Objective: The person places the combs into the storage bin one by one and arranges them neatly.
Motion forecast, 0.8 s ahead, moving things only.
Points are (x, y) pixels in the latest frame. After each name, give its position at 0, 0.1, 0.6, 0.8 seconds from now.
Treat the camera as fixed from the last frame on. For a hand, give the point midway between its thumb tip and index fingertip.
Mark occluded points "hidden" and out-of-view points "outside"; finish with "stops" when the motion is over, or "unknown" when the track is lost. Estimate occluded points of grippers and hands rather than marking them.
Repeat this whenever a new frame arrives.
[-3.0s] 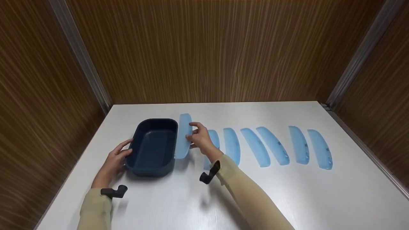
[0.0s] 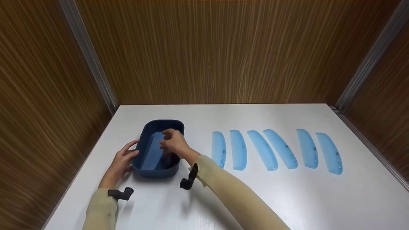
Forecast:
right hand: (164, 136) (166, 135) (176, 131) (181, 129)

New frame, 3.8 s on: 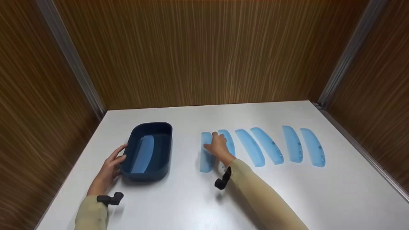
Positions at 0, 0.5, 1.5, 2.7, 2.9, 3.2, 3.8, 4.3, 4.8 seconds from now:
light blue plastic comb: (206, 152) (206, 152) (203, 152) (201, 153) (200, 153) (199, 149) (193, 149) (185, 148) (176, 146)
right hand: (212, 138) (212, 145) (208, 147) (209, 143) (208, 142) (206, 140) (202, 142) (194, 140) (186, 139)

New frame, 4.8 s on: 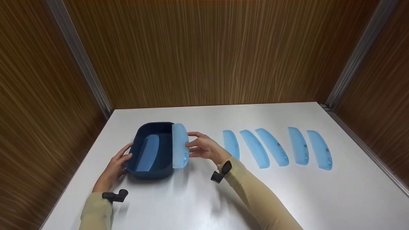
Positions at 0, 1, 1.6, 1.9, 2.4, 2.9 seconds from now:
light blue plastic comb: (180, 146) (168, 148) (168, 148) (162, 152) stops
right hand: (190, 139) (177, 139) (175, 138) (176, 139) (175, 138) (178, 137)

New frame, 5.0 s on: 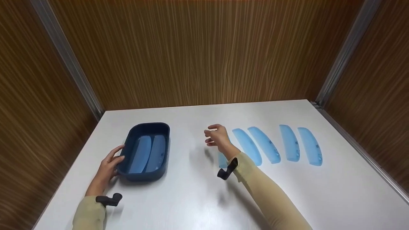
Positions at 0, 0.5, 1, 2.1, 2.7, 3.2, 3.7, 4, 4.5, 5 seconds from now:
light blue plastic comb: (223, 151) (223, 151) (223, 151) (224, 148) (222, 149) (221, 149) (219, 150) (216, 150) (214, 148) (211, 145)
right hand: (210, 128) (218, 128) (226, 129) (229, 143) (229, 142) (229, 142) (227, 142) (224, 142) (222, 140) (218, 138)

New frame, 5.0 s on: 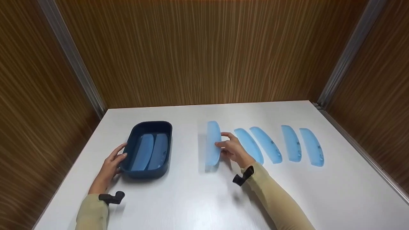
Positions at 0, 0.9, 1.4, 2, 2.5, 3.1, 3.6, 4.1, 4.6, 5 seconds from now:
light blue plastic comb: (213, 144) (204, 144) (199, 144) (190, 145) (180, 145) (171, 148) (163, 146) (158, 144) (151, 144) (147, 147)
right hand: (221, 137) (212, 138) (207, 138) (198, 138) (189, 137) (179, 140) (173, 138) (168, 136) (161, 137) (157, 139)

